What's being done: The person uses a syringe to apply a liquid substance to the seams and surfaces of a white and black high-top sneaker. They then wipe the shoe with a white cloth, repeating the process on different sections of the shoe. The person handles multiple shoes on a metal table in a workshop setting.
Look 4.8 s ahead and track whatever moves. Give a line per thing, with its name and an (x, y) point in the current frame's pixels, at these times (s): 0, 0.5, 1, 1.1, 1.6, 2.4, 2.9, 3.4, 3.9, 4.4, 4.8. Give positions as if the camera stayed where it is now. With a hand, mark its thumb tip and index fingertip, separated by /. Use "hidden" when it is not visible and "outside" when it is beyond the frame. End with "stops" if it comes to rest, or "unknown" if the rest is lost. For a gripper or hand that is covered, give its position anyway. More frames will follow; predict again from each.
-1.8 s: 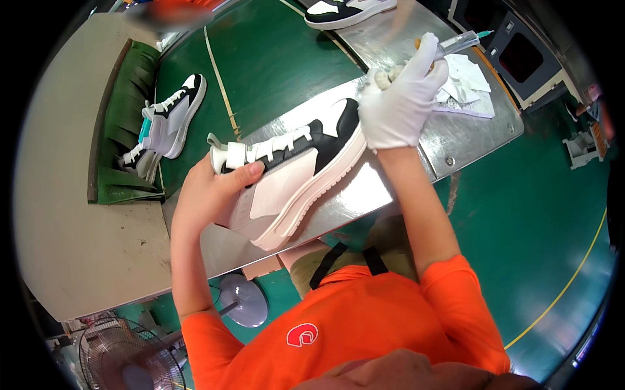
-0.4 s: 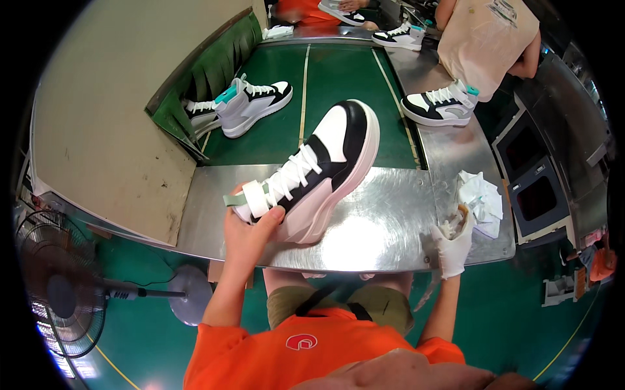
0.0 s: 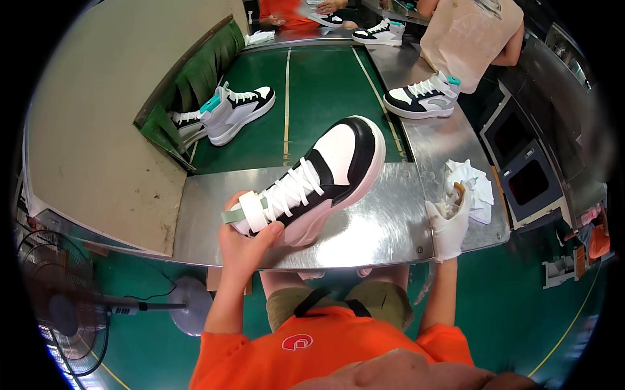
white and black high-top sneaker: (308, 185) (302, 178) (349, 206) (356, 213) (349, 227) (340, 238) (343, 236) (331, 204) (295, 170) (299, 172) (310, 176)
syringe bunched with white cloth and small tool: (452, 197) (455, 196) (447, 140) (448, 150) (445, 166) (426, 182) (423, 180) (442, 198) (449, 212) (451, 211) (451, 207)
left hand: (276, 224)/(247, 191) (264, 193)/(252, 177) (313, 222)/(297, 183) (321, 228)/(306, 188) (317, 249)/(295, 201) (292, 241)/(291, 222) (312, 250)/(303, 209) (298, 220)/(281, 181) (262, 174)/(251, 172) (268, 189)/(255, 180) (277, 195)/(255, 178)
right hand: (427, 205)/(456, 184) (431, 202)/(460, 182) (416, 149)/(453, 128) (414, 156)/(448, 139) (412, 173)/(444, 155) (398, 195)/(431, 166) (394, 195)/(428, 166) (418, 204)/(453, 184) (427, 219)/(455, 199) stops

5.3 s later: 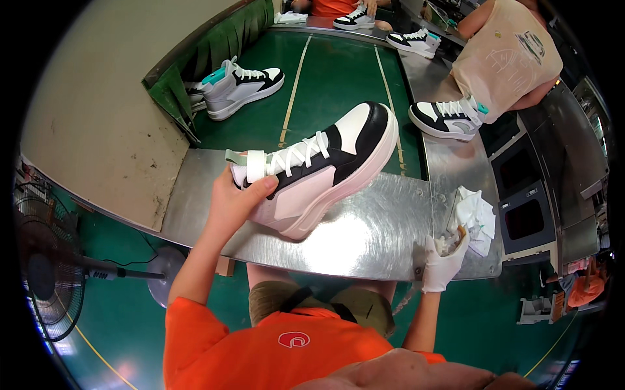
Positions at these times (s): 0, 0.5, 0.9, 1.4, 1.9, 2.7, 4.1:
white and black high-top sneaker: (314, 173) (307, 167) (319, 176) (319, 180) (316, 174) (318, 181) (186, 179)
syringe bunched with white cloth and small tool: (451, 234) (451, 235) (454, 229) (436, 144) (436, 116) (451, 132) (433, 245)
left hand: (271, 178)/(255, 159) (264, 176)/(252, 165) (277, 194)/(259, 167) (283, 204)/(260, 169) (278, 188)/(260, 159) (275, 187)/(259, 174) (409, 104)/(407, 113)
right hand: (429, 238)/(459, 226) (429, 238)/(460, 225) (435, 235)/(460, 219) (392, 154)/(442, 122) (404, 120)/(435, 100) (421, 146)/(443, 121) (400, 253)/(436, 236)

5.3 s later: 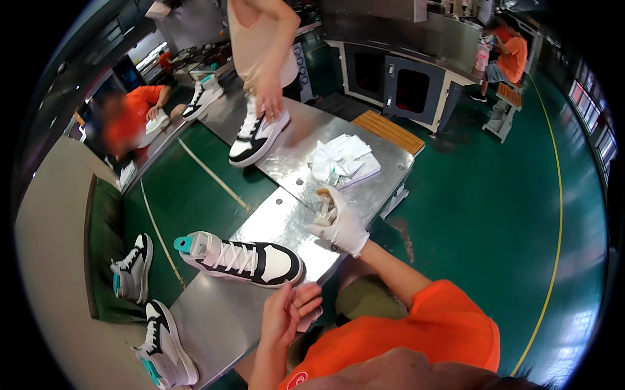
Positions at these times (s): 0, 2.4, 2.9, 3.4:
left hand: (285, 285)/(301, 282) outside outside outside
right hand: (309, 227)/(324, 189) (279, 125)/(267, 112) (281, 122)/(294, 109) (354, 104)/(338, 85)

